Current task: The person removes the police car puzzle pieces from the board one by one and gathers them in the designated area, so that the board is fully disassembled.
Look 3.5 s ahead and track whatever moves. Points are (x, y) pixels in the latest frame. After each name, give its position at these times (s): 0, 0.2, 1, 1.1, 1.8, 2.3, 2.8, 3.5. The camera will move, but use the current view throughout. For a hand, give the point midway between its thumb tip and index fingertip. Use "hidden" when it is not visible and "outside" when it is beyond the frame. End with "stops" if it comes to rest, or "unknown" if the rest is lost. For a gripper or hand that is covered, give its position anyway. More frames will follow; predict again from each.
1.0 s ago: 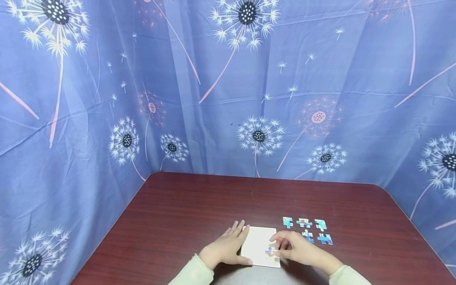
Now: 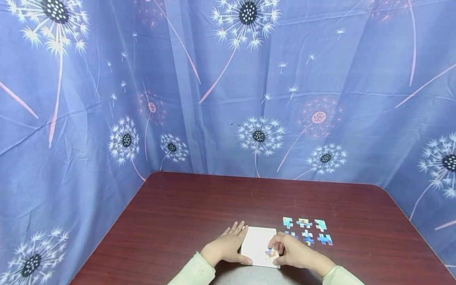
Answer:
blue and yellow corner puzzle piece: (271, 255) (272, 255) (272, 254) (272, 254) (289, 253) (310, 251) (330, 253) (335, 257)
right hand: (273, 257) (273, 256) (273, 253) (273, 253) (289, 247) (311, 243) (330, 245) (335, 249)

